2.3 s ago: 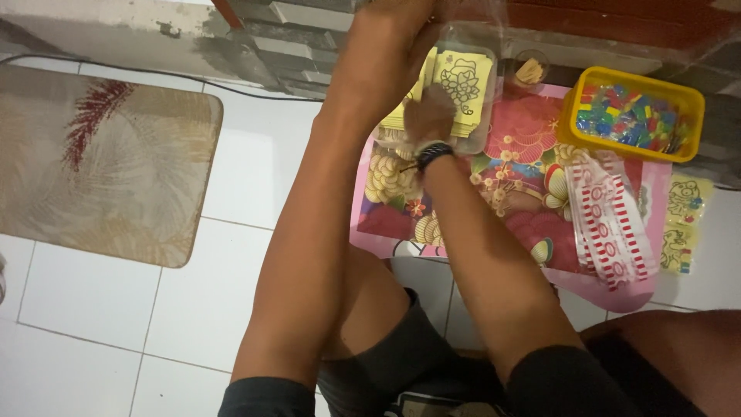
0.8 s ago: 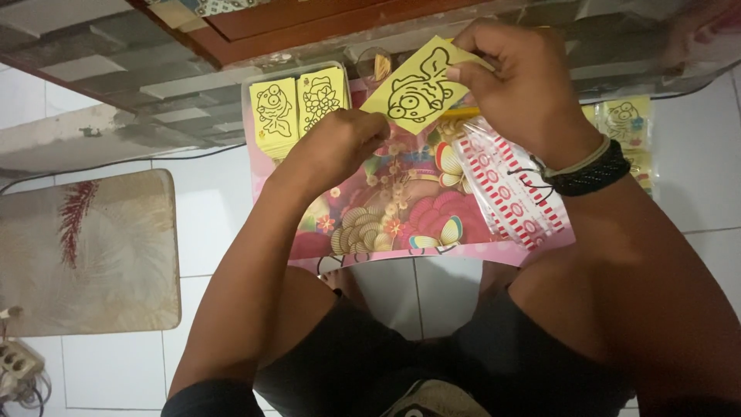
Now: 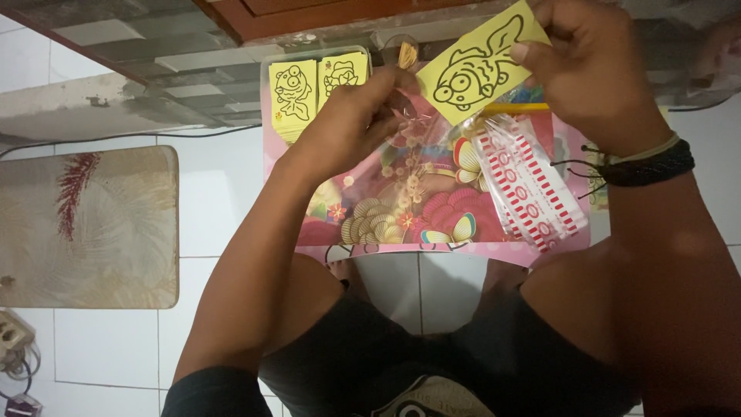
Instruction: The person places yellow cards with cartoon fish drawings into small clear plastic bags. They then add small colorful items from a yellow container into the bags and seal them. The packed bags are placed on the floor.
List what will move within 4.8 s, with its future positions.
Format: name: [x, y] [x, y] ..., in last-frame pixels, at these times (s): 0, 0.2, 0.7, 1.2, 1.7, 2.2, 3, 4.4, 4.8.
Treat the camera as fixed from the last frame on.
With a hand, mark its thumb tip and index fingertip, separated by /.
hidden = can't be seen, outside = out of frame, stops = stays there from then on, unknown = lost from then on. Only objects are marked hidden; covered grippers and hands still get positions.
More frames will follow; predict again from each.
yellow card with fish drawing: [478, 66] [479, 66] [479, 71] [451, 105] [436, 118] [427, 124] [390, 159] [407, 101] [403, 101]
small clear plastic bag: [411, 145] [415, 139] [416, 131] [424, 135] [430, 129] [424, 126] [397, 142] [410, 79] [403, 76]
left hand: [388, 120]/[411, 94] [401, 120]/[412, 56] [404, 110]/[412, 61] [417, 120]/[427, 73] [422, 112]/[431, 67] [426, 105]/[426, 67] [415, 92]/[416, 64] [392, 71]/[400, 50] [386, 70]/[385, 55]
right hand: [514, 47]/[524, 53] [515, 48]/[519, 48] [514, 51]/[515, 52] [471, 86]/[473, 83] [467, 86]/[465, 80] [454, 89]/[456, 83] [421, 144]/[425, 126] [513, 65]/[503, 69] [472, 96]/[456, 74]

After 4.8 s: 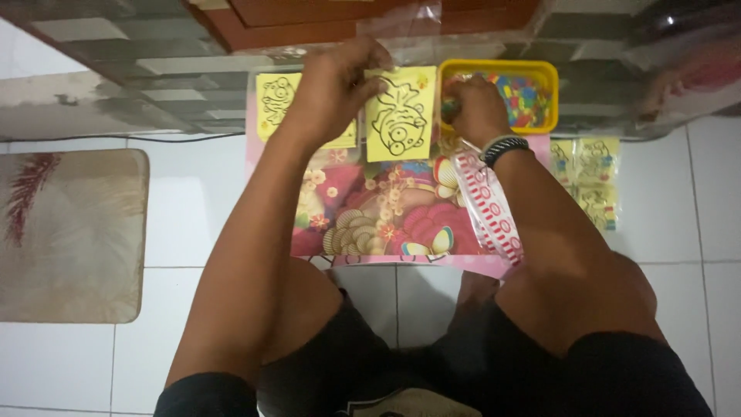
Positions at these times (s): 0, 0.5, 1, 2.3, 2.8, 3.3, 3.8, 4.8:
yellow card with fish drawing: [401, 114] [386, 126] [405, 152] [408, 151] [401, 122] [430, 59] [407, 19] [401, 23]
small clear plastic bag: [402, 90] [389, 107] [413, 140] [415, 140] [408, 107] [436, 51] [426, 24] [428, 29]
bunch of small colorful items: [449, 107] [482, 38] [461, 105] [430, 126] [424, 112] [415, 95] [390, 55] [393, 67]
left hand: [385, 84]/[386, 70] [373, 93]/[381, 83] [411, 123]/[415, 121] [416, 115]/[420, 113] [411, 80]/[397, 21] [398, 73]/[403, 66] [370, 40]/[373, 37] [365, 37]/[369, 7]
right hand: [457, 115]/[442, 94] [492, 23]/[492, 14] [444, 94]/[434, 92] [439, 110]/[437, 105] [427, 84]/[445, 92] [475, 12]/[472, 12] [490, 17]/[495, 27] [543, 19]/[541, 9]

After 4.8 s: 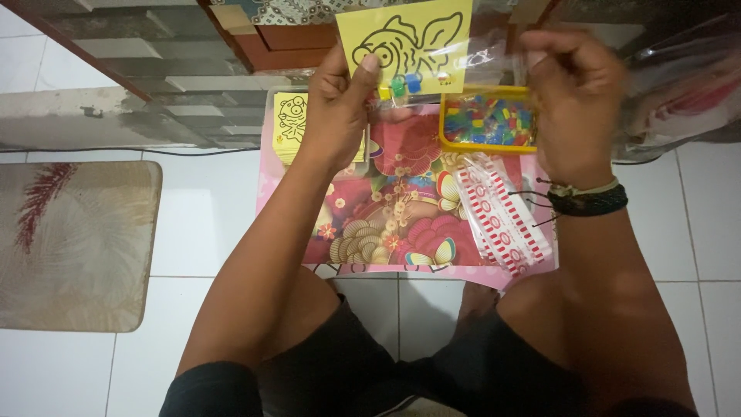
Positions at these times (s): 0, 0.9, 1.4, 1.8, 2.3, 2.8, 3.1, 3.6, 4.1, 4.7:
yellow card with fish drawing: [408, 50] [437, 86] [417, 61] [428, 72] [430, 73] [434, 88] [428, 97] [421, 93] [365, 61] [342, 47]
small clear plastic bag: [431, 56] [451, 90] [437, 63] [444, 73] [444, 76] [450, 84] [445, 88] [439, 86] [379, 58] [362, 40]
bunch of small colorful items: [399, 87] [426, 118] [412, 98] [419, 105] [419, 106] [424, 122] [415, 124] [407, 117] [351, 80] [330, 75]
left hand: [376, 61]/[380, 36] [414, 99]/[417, 74] [400, 85]/[395, 58] [406, 83]/[409, 75] [404, 84]/[410, 67] [449, 140]/[406, 44] [426, 141]/[416, 57] [415, 133]/[412, 58] [367, 93]/[341, 35] [342, 91]/[312, 7]
right hand: [531, 50]/[529, 41] [477, 101]/[481, 104] [488, 79]/[486, 85] [458, 104]/[443, 105] [460, 103]/[441, 108] [452, 101]/[446, 107] [448, 106]/[443, 116] [466, 94]/[469, 101] [489, 83]/[485, 75] [391, 108]/[400, 111]

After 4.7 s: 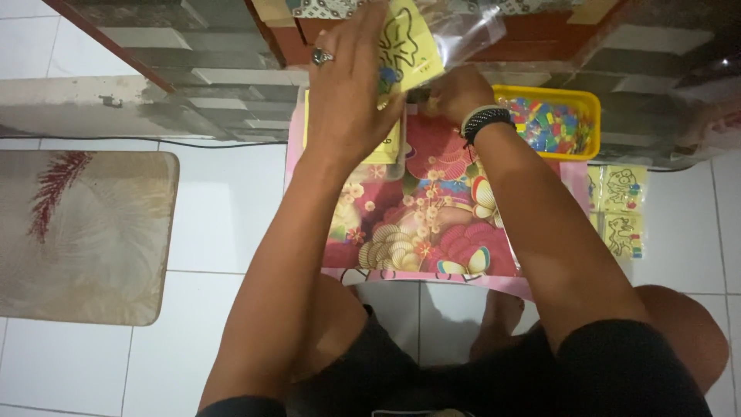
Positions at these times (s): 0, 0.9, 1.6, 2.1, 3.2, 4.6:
yellow card with fish drawing: [403, 49] [407, 51] [480, 91] [510, 122] [531, 126] [537, 105]
small clear plastic bag: [426, 42] [431, 42] [507, 84] [546, 121] [546, 132] [550, 114]
bunch of small colorful items: [387, 79] [390, 81] [458, 107] [487, 133] [505, 144] [509, 132]
thin wooden stick: hidden hidden [601, 91] [565, 117] [530, 165] [533, 158]
left hand: [395, 95]/[379, 6] [398, 99]/[388, 7] [452, 117]/[479, 54] [485, 141]/[520, 85] [484, 142]/[539, 94] [489, 124]/[499, 91]
right hand: [432, 110]/[441, 113] [456, 81]/[448, 92] [649, 88]/[650, 95] [577, 124]/[580, 122] [537, 147]/[537, 137] [527, 146]/[532, 131]

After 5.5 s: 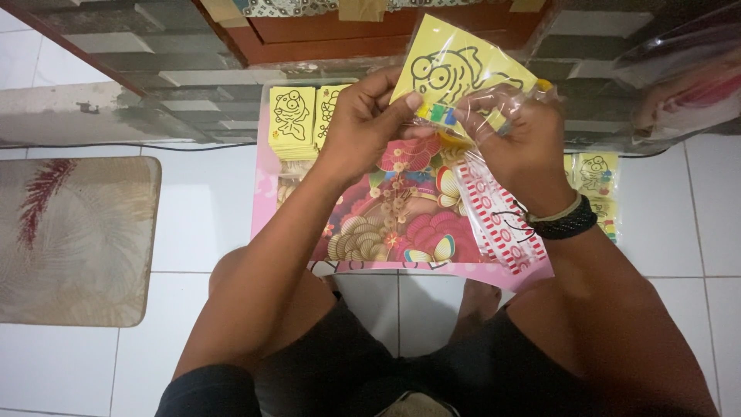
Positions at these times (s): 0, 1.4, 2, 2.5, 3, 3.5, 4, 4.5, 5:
yellow card with fish drawing: [460, 79] [448, 51] [426, 69] [422, 64] [418, 62] [446, 111] [436, 143] [423, 118] [427, 103]
small clear plastic bag: [471, 86] [468, 55] [448, 66] [445, 62] [444, 57] [455, 96] [439, 126] [424, 93] [430, 77]
bunch of small colorful items: [437, 114] [435, 92] [438, 106] [436, 97] [433, 92] [461, 134] [459, 161] [444, 120] [449, 117]
left hand: [418, 99]/[427, 73] [408, 88]/[408, 74] [430, 111]/[424, 82] [429, 106]/[421, 88] [434, 104]/[424, 99] [423, 107]/[417, 69] [427, 105]/[433, 97] [408, 81]/[409, 72] [410, 70]/[414, 61]
right hand: [460, 111]/[463, 111] [483, 91]/[492, 63] [496, 82]/[491, 59] [504, 74]/[493, 90] [528, 66]/[587, 25] [490, 94]/[487, 99] [480, 91]/[482, 104] [458, 118]/[469, 76] [425, 121]/[470, 51]

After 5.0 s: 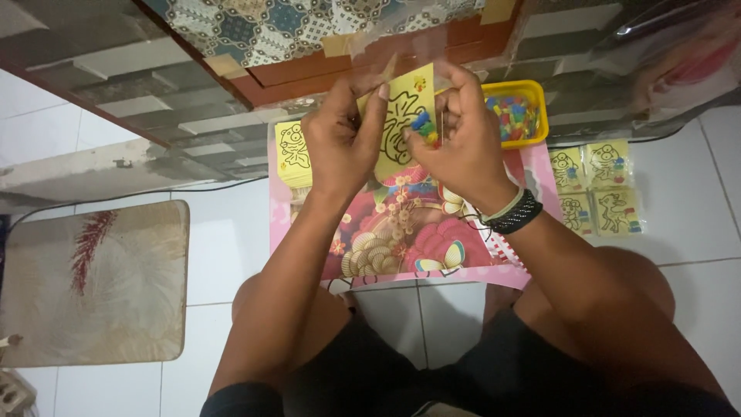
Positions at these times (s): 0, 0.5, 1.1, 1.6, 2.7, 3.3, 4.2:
yellow card with fish drawing: [403, 118] [411, 120] [416, 122] [415, 141] [424, 133] [416, 150] [404, 140]
small clear plastic bag: [402, 95] [410, 97] [413, 101] [416, 119] [425, 113] [420, 127] [406, 129]
bunch of small colorful items: [425, 127] [438, 124] [444, 127] [437, 156] [447, 154] [434, 167] [418, 151]
left hand: [380, 92]/[383, 83] [392, 92]/[395, 85] [394, 96]/[380, 119] [398, 106]/[402, 105] [442, 140]/[427, 120] [395, 106]/[362, 50] [397, 120]/[400, 95]
right hand: [407, 134]/[437, 67] [426, 126]/[444, 73] [437, 126]/[445, 70] [445, 105]/[448, 107] [458, 84]/[463, 94] [450, 97]/[450, 100] [431, 121]/[430, 93]

